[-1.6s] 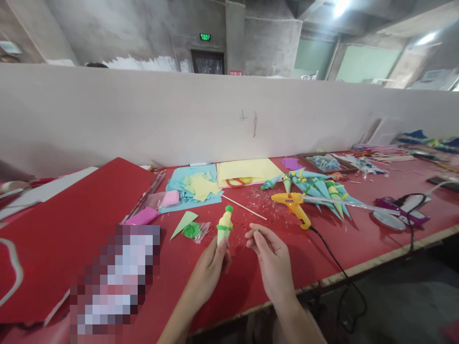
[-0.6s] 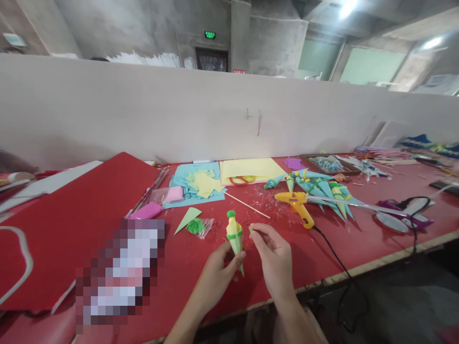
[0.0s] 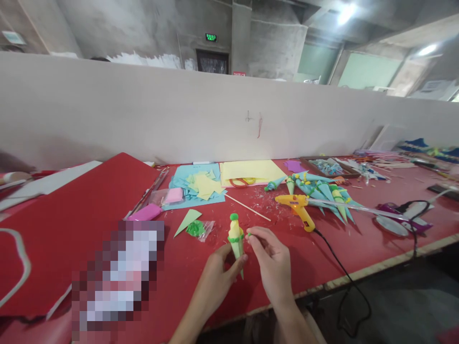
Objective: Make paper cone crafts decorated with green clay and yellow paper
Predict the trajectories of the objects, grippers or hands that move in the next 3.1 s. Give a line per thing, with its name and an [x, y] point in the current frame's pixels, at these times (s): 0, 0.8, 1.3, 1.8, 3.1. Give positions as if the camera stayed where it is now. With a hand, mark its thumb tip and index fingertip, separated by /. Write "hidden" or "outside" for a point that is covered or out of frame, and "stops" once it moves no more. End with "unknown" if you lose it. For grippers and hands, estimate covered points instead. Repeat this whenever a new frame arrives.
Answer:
green paper cone with yellow swirl and green clay top: [236, 240] [231, 243] [231, 243] [232, 243] [233, 276]
small green clay piece: [248, 235] [236, 241] [234, 240] hidden hidden
left hand: [247, 254]/[245, 261] [239, 257]/[238, 262] [237, 256]/[238, 258] [238, 258]/[241, 255] [223, 270]/[236, 265]
right hand: [253, 235]/[248, 232] [240, 244]/[235, 244] [238, 243]/[234, 241] [240, 241]/[237, 235] [227, 288]/[221, 260]

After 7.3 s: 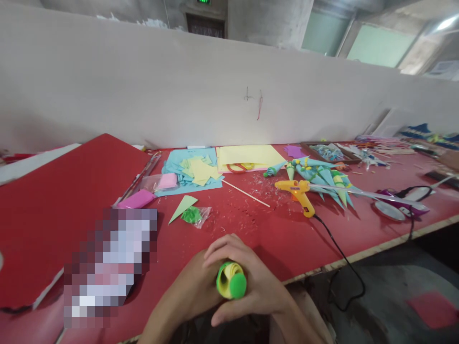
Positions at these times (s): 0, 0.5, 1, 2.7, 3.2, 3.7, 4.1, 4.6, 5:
green paper cone with yellow swirl and green clay top: [229, 278] [227, 259] [231, 231] [373, 212] [346, 182] stops
left hand: [237, 278]/[229, 280] [234, 265]/[239, 262] [243, 255]/[240, 270] [238, 248]/[242, 254] [237, 247]/[241, 253] [238, 250]/[243, 254] [232, 244]/[238, 243] [220, 242]/[226, 231] [220, 242]/[225, 234]
right hand: [203, 334]/[204, 280] [208, 293]/[212, 249] [225, 242]/[222, 242] [352, 223]/[346, 226] [339, 194]/[343, 190] [362, 199]/[358, 197] [442, 252]/[445, 246] [241, 172]/[237, 170] unknown

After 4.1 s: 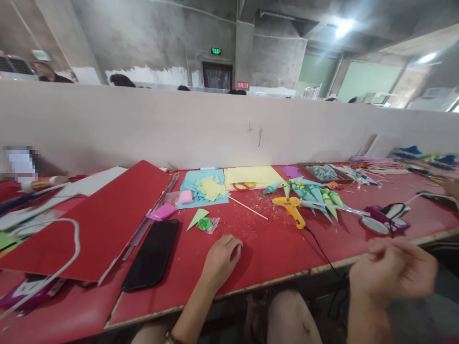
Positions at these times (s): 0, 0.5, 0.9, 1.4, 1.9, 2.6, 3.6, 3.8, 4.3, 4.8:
yellow paper sheet: [247, 176] [247, 176] [247, 178] [247, 180] [239, 211] [239, 249] [240, 239] [237, 242] [239, 242] [241, 243]
left hand: [236, 247]/[242, 248] [227, 246]/[232, 238] [227, 247]/[231, 241] [227, 248]/[230, 242] [226, 238]/[209, 219] [229, 248]/[231, 257] [241, 233]/[243, 232] [238, 234]/[241, 240] [238, 236]/[241, 244] [238, 237]/[244, 244]
right hand: [384, 247]/[384, 243] [244, 190]/[242, 188] unknown

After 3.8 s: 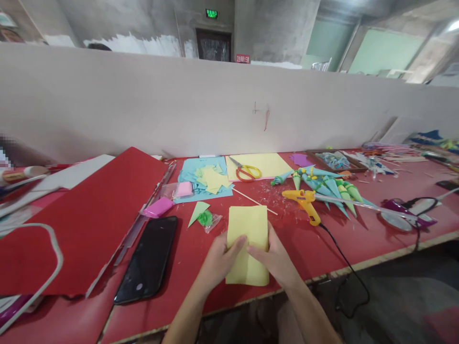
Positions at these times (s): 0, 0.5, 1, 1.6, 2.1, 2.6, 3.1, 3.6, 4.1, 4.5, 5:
yellow paper sheet: [247, 246] [250, 246] [251, 247] [248, 243] [246, 244] [245, 246] [243, 254] [240, 259] [232, 273] [232, 275] [232, 278]
left hand: [248, 236]/[250, 241] [248, 240]/[250, 246] [249, 240]/[253, 245] [246, 238]/[251, 235] [246, 243]/[249, 237] [245, 241]/[247, 246] [240, 242]/[241, 263] [240, 256]/[243, 252] [231, 262]/[237, 259] [230, 267]/[235, 271] [231, 269]/[232, 272]
right hand: [247, 245]/[252, 219] [257, 237]/[251, 231] [255, 238]/[252, 235] [249, 236]/[248, 231] [246, 239]/[244, 233] [257, 233]/[250, 234] [257, 234]/[249, 242] [252, 236]/[249, 250] [243, 252]/[237, 256] [250, 239]/[249, 261] [248, 243]/[253, 265]

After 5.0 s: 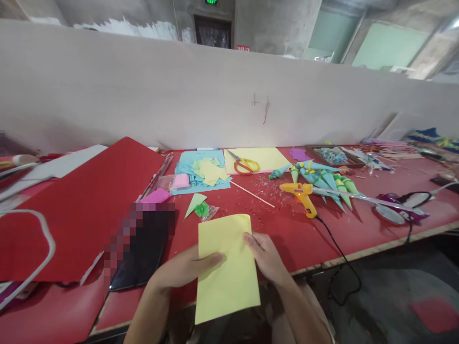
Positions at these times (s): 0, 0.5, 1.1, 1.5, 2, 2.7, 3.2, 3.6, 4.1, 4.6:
yellow paper sheet: [227, 267] [217, 252] [209, 241] [209, 236] [211, 236] [221, 254] [221, 260] [222, 263] [228, 262] [230, 250]
left hand: [226, 258]/[227, 262] [216, 243]/[221, 238] [207, 235]/[212, 230] [208, 229]/[211, 223] [210, 228]/[212, 236] [227, 244]/[224, 249] [226, 249]/[221, 252] [230, 252]/[225, 248] [234, 251]/[229, 255] [230, 245]/[231, 248]
right hand: [243, 233]/[248, 254] [239, 241]/[253, 256] [233, 248]/[250, 263] [237, 241]/[246, 255] [233, 258]/[240, 267] [233, 254]/[235, 270] [239, 239]/[249, 261] [249, 230]/[252, 253] [262, 223]/[256, 238] [252, 227]/[246, 232]

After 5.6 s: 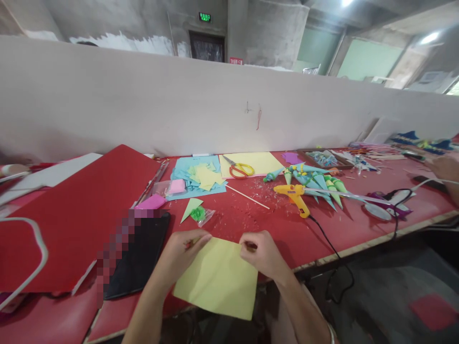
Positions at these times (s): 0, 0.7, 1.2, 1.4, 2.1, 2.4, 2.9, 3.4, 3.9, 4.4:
yellow paper sheet: [218, 277] [221, 256] [220, 285] [218, 286] [225, 271] [228, 274] [230, 268] [225, 264] [231, 263] [239, 253]
left hand: [210, 236]/[205, 250] [201, 230]/[202, 234] [229, 242]/[231, 247] [224, 242]/[224, 253] [207, 237]/[210, 232] [222, 244]/[218, 254] [218, 242]/[215, 252] [216, 237]/[218, 235] [205, 236]/[206, 245] [241, 280]/[245, 228]

